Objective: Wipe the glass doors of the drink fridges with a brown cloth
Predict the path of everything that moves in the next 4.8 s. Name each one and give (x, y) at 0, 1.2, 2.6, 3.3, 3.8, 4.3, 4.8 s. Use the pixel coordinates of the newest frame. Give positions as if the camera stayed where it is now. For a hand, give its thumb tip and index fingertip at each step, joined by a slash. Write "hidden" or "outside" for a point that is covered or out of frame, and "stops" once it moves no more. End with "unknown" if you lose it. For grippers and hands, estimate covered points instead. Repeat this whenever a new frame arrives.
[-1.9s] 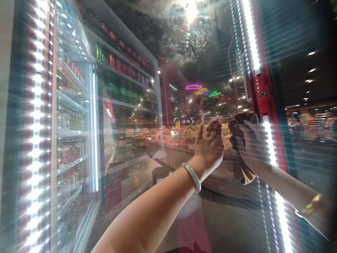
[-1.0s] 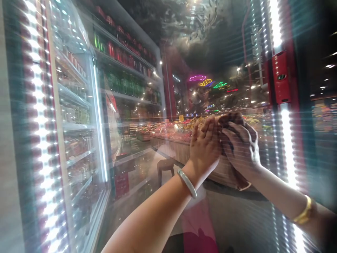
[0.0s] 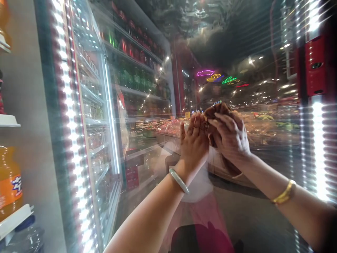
brown cloth: (223, 132) (194, 120) (153, 117) (138, 142) (136, 140) (125, 125) (117, 137)
left hand: (205, 135)/(205, 116) (167, 135)/(163, 117) (129, 136)/(126, 118) (117, 141)/(114, 125) (111, 144)/(108, 127) (102, 144)/(101, 127) (99, 147)/(101, 134)
right hand: (217, 130)/(213, 120) (184, 124)/(179, 110) (146, 120)/(139, 111) (132, 145)/(123, 137) (132, 141)/(122, 133) (117, 127)/(109, 120) (107, 138)/(98, 134)

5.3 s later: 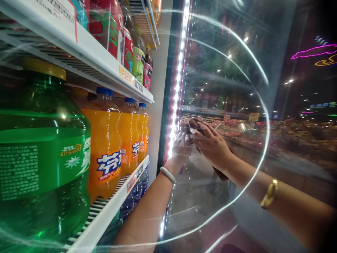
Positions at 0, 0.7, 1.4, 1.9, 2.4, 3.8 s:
brown cloth: (204, 139) (219, 142) (194, 152) (212, 159) (231, 166) outside
left hand: (186, 135)/(190, 126) (195, 151)/(196, 136) (179, 157)/(180, 146) (194, 165)/(194, 149) (211, 168)/(214, 153) (317, 246)/(319, 212)
right hand: (197, 137)/(189, 133) (208, 148)/(204, 137) (183, 154)/(178, 148) (208, 164)/(201, 155) (225, 173)/(218, 162) outside

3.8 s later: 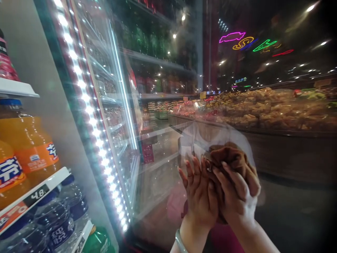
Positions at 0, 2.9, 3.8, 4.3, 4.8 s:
brown cloth: (231, 169) outside hidden hidden (286, 224)
left hand: (204, 184)/(201, 162) (320, 248)/(331, 210) outside/(311, 232) outside/(281, 223) (242, 228)/(239, 205)
right hand: (219, 180)/(219, 171) outside unknown

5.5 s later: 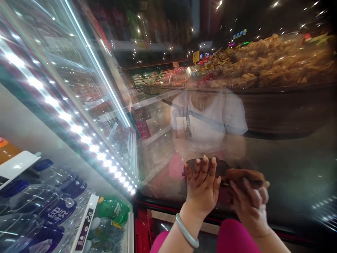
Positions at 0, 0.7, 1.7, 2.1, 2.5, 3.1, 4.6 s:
brown cloth: (243, 179) (239, 158) (202, 170) (190, 174) (175, 173) (170, 177) (148, 183)
left hand: (213, 177)/(213, 161) (191, 175)/(191, 161) (175, 178)/(175, 164) (165, 176)/(163, 163) (159, 178)/(153, 165) (152, 180)/(146, 166) (140, 191)/(141, 176)
right hand: (235, 187)/(236, 181) (225, 171)/(229, 163) unknown

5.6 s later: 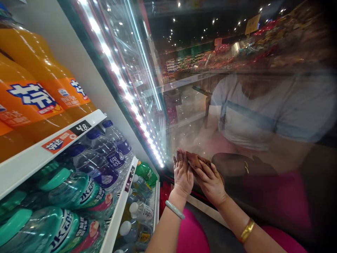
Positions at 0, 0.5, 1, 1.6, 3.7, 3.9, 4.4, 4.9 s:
brown cloth: (201, 166) (220, 175) (249, 179) (299, 203) outside outside (316, 232) (299, 222)
left hand: (188, 167)/(185, 153) (201, 176)/(200, 161) (225, 185)/(229, 171) (272, 199)/(286, 184) outside outside (286, 232)/(305, 221) (242, 203)/(255, 189)
right hand: (200, 177)/(192, 175) (218, 185)/(207, 180) (245, 193)/(232, 182) (299, 216)/(275, 203) outside outside (307, 216)/(301, 218) (283, 234)/(290, 219)

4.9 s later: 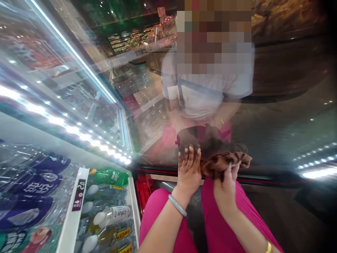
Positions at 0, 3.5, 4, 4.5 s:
brown cloth: (225, 161) hidden hidden (293, 128)

